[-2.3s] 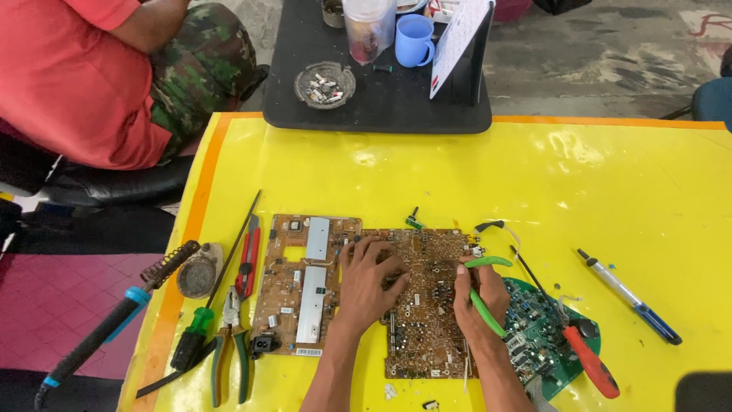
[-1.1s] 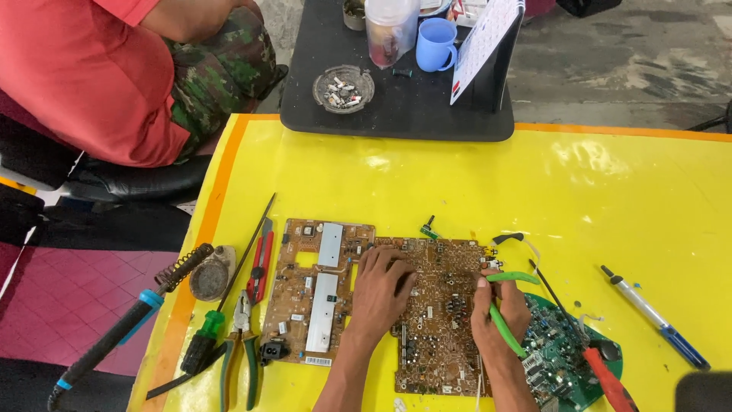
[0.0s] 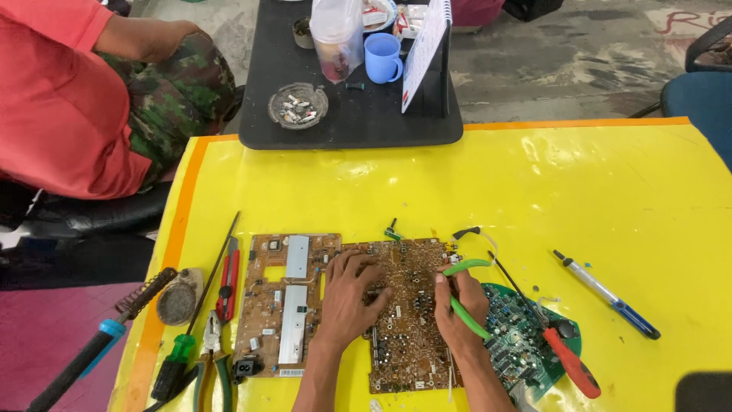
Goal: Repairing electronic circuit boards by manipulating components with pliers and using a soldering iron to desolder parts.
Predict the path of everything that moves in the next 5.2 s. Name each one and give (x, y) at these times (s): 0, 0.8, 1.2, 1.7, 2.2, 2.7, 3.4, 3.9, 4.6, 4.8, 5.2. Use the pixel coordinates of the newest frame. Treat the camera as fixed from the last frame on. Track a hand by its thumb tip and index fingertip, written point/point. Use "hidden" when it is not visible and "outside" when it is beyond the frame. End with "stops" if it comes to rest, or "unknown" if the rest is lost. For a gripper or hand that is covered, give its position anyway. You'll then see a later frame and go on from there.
left hand: (390, 289)/(382, 275) (389, 286)/(385, 283) (392, 290)/(388, 280) (393, 287)/(388, 284) (378, 297)/(373, 285) (370, 284)/(367, 276) (362, 292)/(362, 284) (360, 296)/(358, 283) (359, 291)/(360, 282) (358, 290)/(361, 283) (365, 288)/(358, 276)

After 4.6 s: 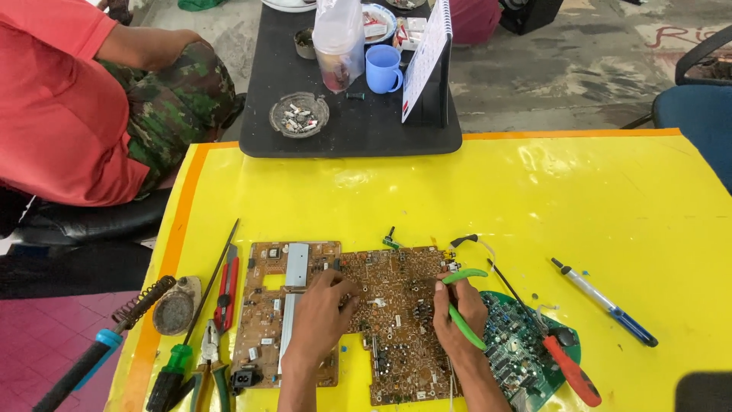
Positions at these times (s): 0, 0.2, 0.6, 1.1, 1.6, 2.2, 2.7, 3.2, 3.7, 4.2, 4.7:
left hand: (357, 299)/(358, 291) (357, 299)/(360, 292) (364, 297)/(357, 285) (364, 299)/(358, 293) (360, 300)/(362, 282) (364, 282)/(357, 283) (370, 283)/(364, 273) (375, 282)/(372, 284) (379, 287)/(372, 286) (380, 292)/(372, 287) (384, 295)/(376, 289)
right hand: (439, 287)/(439, 278) (442, 287)/(441, 277) (443, 285)/(443, 278) (440, 288)/(441, 277) (440, 285)/(441, 279) (449, 286)/(445, 276) (447, 282)/(446, 275) (455, 284)/(453, 275) (448, 283)/(446, 276) (446, 284)/(446, 277) (442, 285)/(442, 278)

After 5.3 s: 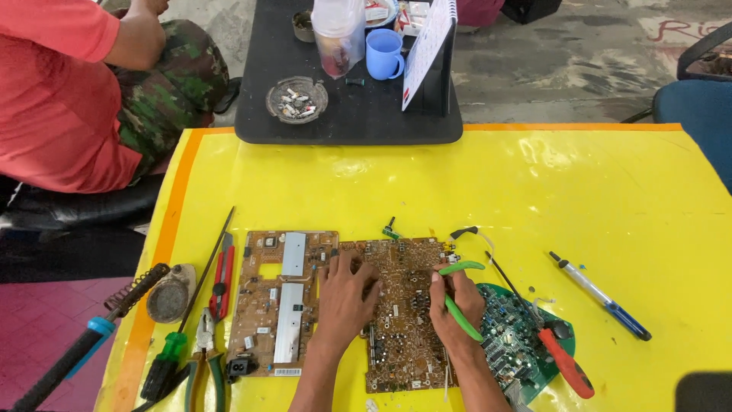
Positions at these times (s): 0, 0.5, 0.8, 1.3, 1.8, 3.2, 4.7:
left hand: (380, 284)/(372, 279) (385, 287)/(374, 274) (380, 287)/(370, 281) (388, 287)/(375, 278) (360, 277)/(357, 274) (352, 272)/(353, 269) (359, 268)/(354, 257)

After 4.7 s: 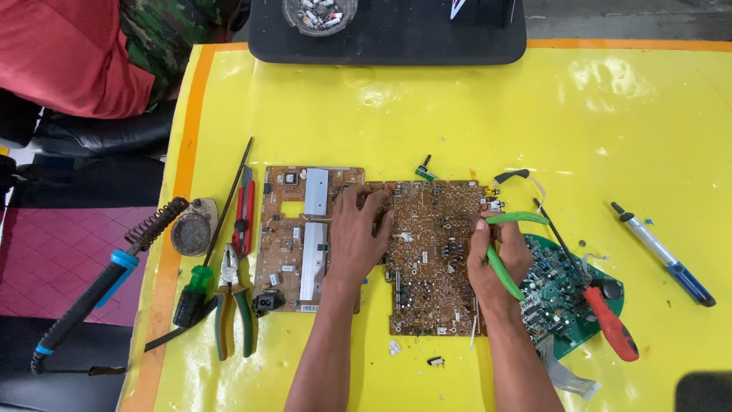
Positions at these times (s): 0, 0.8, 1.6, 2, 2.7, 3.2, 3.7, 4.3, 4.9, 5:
left hand: (389, 211)/(384, 198) (404, 217)/(384, 207) (418, 220)/(409, 211) (431, 231)/(419, 228) (416, 237)/(411, 225) (413, 246)/(410, 233) (400, 235)/(395, 236) (385, 224)/(380, 221) (371, 203)/(364, 199) (372, 203)/(367, 198)

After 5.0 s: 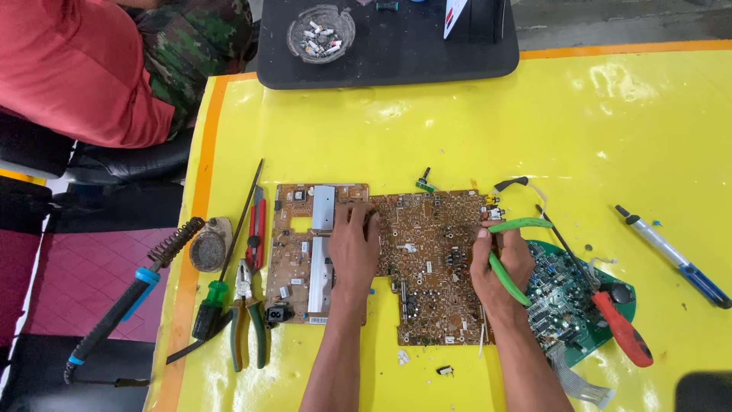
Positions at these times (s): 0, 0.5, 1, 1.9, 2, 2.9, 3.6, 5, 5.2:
left hand: (375, 215)/(370, 211) (375, 213)/(374, 208) (374, 215)/(372, 210) (375, 214)/(370, 211) (380, 218)/(371, 211) (420, 246)/(386, 226) (423, 241)/(396, 225) (408, 253)/(402, 241) (408, 242)/(400, 231)

